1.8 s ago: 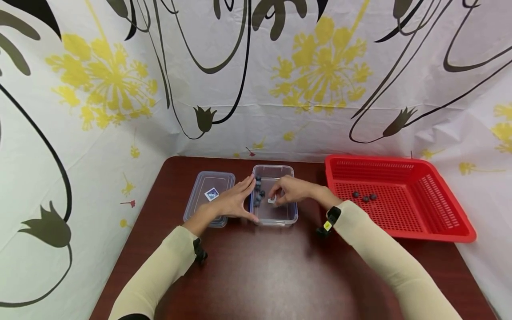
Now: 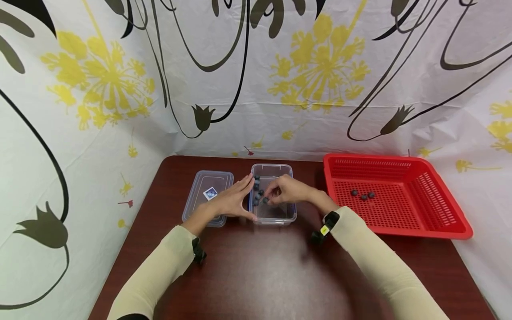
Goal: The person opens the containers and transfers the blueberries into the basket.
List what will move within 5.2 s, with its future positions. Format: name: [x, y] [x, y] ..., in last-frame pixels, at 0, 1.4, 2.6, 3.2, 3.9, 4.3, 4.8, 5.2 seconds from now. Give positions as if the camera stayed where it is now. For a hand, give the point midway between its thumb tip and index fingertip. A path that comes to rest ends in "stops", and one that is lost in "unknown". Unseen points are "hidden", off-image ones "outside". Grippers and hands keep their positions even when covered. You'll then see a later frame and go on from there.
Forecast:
blueberry: [266, 201] [363, 183] [359, 191] stops
right hand: [272, 201] [368, 184] [356, 174] [307, 170] [271, 184] [268, 190] stops

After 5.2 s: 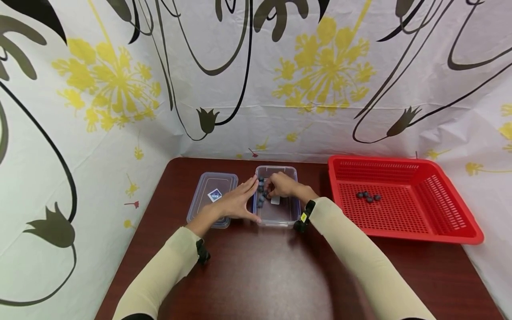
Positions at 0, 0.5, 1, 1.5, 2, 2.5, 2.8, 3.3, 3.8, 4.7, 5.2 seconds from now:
blueberry: [266, 194] [274, 189] [313, 174] [363, 177] [373, 189] [372, 193] stops
right hand: [272, 194] [280, 190] [321, 176] [369, 179] [379, 192] [380, 190] [369, 175] [320, 170] [286, 182] [270, 198] [270, 198]

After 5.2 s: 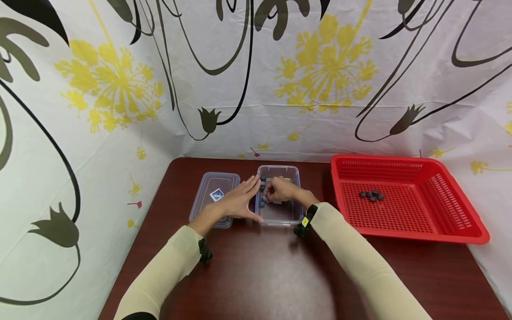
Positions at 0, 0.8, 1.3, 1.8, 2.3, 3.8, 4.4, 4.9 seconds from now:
blueberry: [264, 197] [295, 178] [347, 168] [379, 181] [384, 191] hidden [389, 192] [389, 192]
right hand: [272, 198] [302, 180] [354, 171] [385, 183] [391, 192] [305, 177] [273, 198] [269, 204]

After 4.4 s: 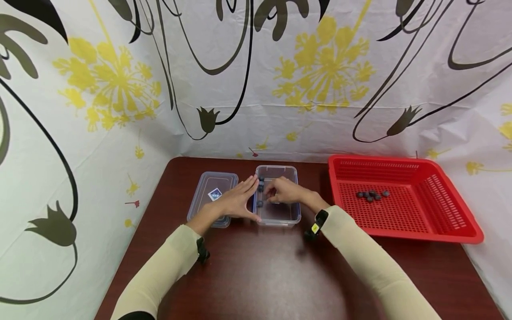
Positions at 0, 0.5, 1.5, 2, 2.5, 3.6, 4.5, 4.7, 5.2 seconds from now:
blueberry: [260, 204] [261, 204] [271, 199] [308, 180] [356, 173] [379, 191] stops
right hand: [271, 198] [267, 204] [275, 198] [313, 183] [361, 176] [386, 189] [314, 174] [298, 178] [274, 185]

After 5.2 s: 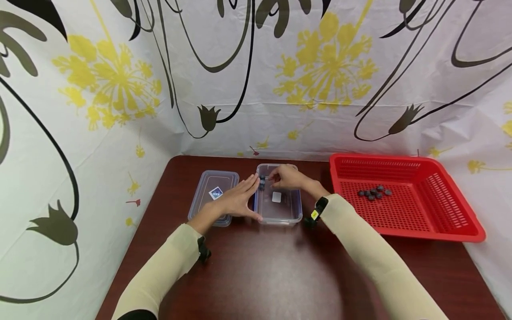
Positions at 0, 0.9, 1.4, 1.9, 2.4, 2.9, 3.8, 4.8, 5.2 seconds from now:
blueberry: [262, 187] [262, 187] [267, 184] [294, 174] [341, 169] [365, 178] [361, 187] stops
right hand: [275, 183] [268, 189] [273, 184] [299, 175] [347, 173] [370, 181] [358, 168] [277, 178] [271, 182]

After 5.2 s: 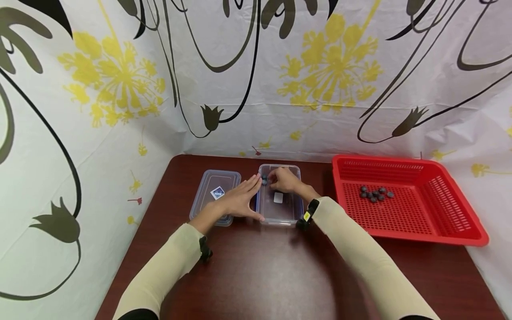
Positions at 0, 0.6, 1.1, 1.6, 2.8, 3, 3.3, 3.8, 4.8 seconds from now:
blueberry: [264, 182] [264, 183] [266, 183] [279, 174] [361, 177] [368, 180] [371, 186] [370, 188] hidden
right hand: [274, 182] [270, 183] [272, 182] [282, 177] [366, 178] [373, 182] [376, 187] [375, 180] [305, 168]

